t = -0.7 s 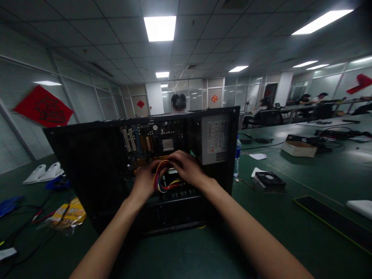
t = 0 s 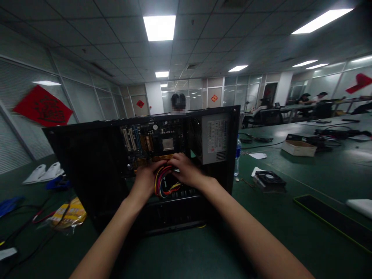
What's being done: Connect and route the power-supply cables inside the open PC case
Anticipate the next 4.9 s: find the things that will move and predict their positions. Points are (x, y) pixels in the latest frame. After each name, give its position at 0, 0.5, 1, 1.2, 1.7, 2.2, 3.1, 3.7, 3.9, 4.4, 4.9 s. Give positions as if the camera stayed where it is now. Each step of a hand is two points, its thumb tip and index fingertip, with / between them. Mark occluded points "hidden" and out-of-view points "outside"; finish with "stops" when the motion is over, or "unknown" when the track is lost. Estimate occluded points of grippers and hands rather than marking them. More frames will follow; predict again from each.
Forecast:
left hand: (166, 169)/(169, 164) (158, 164)/(163, 162) (165, 168)/(167, 174) (164, 170)/(166, 176) (165, 176)/(165, 183) (166, 176)/(166, 182) (165, 175)/(165, 182) (165, 175)/(165, 181) (165, 176)/(165, 181) (165, 176)/(163, 180) (165, 175)/(159, 180)
right hand: (172, 170)/(166, 166) (177, 164)/(171, 164) (176, 165)/(174, 166) (176, 168)/(174, 169) (176, 174)/(173, 174) (177, 173)/(173, 171) (171, 172)/(169, 172) stops

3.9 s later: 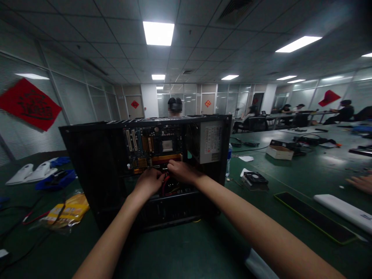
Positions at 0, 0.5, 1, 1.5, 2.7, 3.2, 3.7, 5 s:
bundle of multicolored power-supply cables: (166, 182) (167, 181) (166, 180) (167, 180) (166, 181) (169, 184) (170, 178) (172, 188)
right hand: (171, 172)/(169, 172) (171, 172)/(170, 171) (171, 172)/(170, 172) (171, 172)/(170, 171) (172, 170)/(169, 171) (171, 171)/(170, 170) (174, 171)/(174, 174) (181, 197)/(184, 190)

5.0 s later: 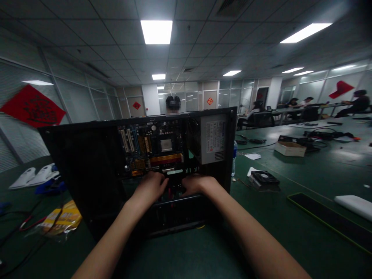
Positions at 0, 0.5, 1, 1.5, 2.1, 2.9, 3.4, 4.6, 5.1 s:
bundle of multicolored power-supply cables: (172, 191) (164, 175) (166, 167) (164, 175) (163, 177) (168, 184) (168, 184) (165, 184) (165, 184)
left hand: (168, 179)/(165, 186) (151, 169)/(158, 163) (159, 172)/(168, 158) (170, 171)/(174, 161) (165, 171)/(167, 166) (167, 174)/(166, 184) (166, 176)/(164, 186) (163, 175)/(162, 180) (162, 175)/(161, 180)
right hand: (182, 201)/(185, 193) (170, 159)/(172, 171) (173, 153)/(170, 165) (170, 164)/(172, 169) (174, 165)/(171, 166) (178, 173)/(176, 174) (178, 174)/(176, 175) (170, 172)/(168, 172) (169, 173)/(169, 173)

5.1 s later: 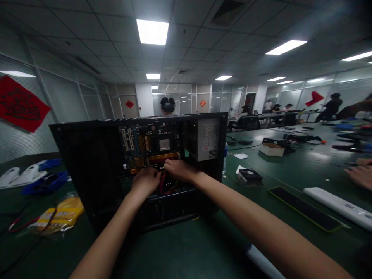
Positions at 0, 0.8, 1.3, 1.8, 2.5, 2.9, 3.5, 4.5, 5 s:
left hand: (161, 172)/(159, 177) (161, 173)/(158, 177) (161, 173)/(160, 178) (161, 173)/(159, 177) (171, 180)/(164, 184) (170, 178)/(165, 185) (158, 177)/(164, 175) (168, 175)/(171, 161) (168, 173)/(165, 166)
right hand: (167, 170)/(167, 170) (167, 171)/(166, 171) (167, 170)/(166, 170) (167, 172)/(165, 171) (173, 171)/(172, 174) (175, 182)/(173, 183) (168, 168)/(172, 175) (169, 161)/(170, 167) (171, 173)/(162, 169)

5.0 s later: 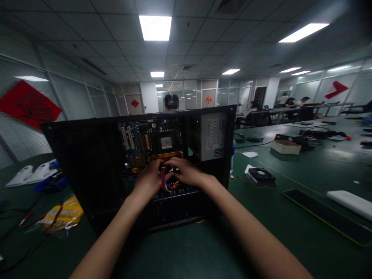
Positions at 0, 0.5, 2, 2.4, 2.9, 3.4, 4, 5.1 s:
left hand: (170, 173)/(166, 165) (163, 167)/(164, 177) (165, 173)/(162, 180) (164, 173)/(162, 178) (163, 172)/(162, 177) (162, 172)/(161, 177) (163, 173)/(161, 177) (169, 175)/(163, 176)
right hand: (173, 173)/(163, 169) (175, 168)/(173, 169) (176, 173)/(174, 173) (175, 174)/(173, 174) (171, 171)/(169, 169) (170, 172)/(168, 169) (170, 169)/(169, 169) (174, 167)/(174, 168)

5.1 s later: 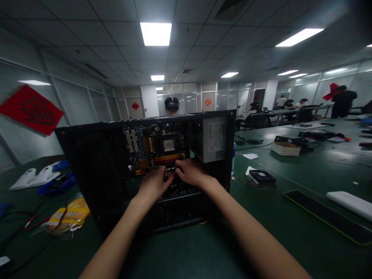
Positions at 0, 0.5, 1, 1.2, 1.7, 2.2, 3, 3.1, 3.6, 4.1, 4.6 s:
bundle of multicolored power-supply cables: (172, 177) (173, 178) (174, 180) (175, 187) (170, 179) (169, 169) (166, 176) (166, 177) (167, 179) (169, 179) (170, 183)
left hand: (173, 177)/(166, 178) (171, 179)/(169, 178) (173, 179)/(171, 182) (173, 179)/(169, 184) (161, 169)/(164, 171) (156, 167)/(165, 160) (172, 166)/(171, 158) (173, 168)/(171, 157) (166, 170)/(168, 168) (163, 167)/(162, 173) (168, 176)/(167, 183)
right hand: (177, 169)/(176, 170) (175, 177)/(174, 179) (176, 179)/(173, 180) (184, 194)/(184, 191) (172, 163)/(178, 174) (178, 154)/(179, 164) (173, 166)/(170, 163) (173, 169)/(168, 163) (176, 168)/(174, 168) (176, 169)/(175, 170) (177, 174)/(177, 176)

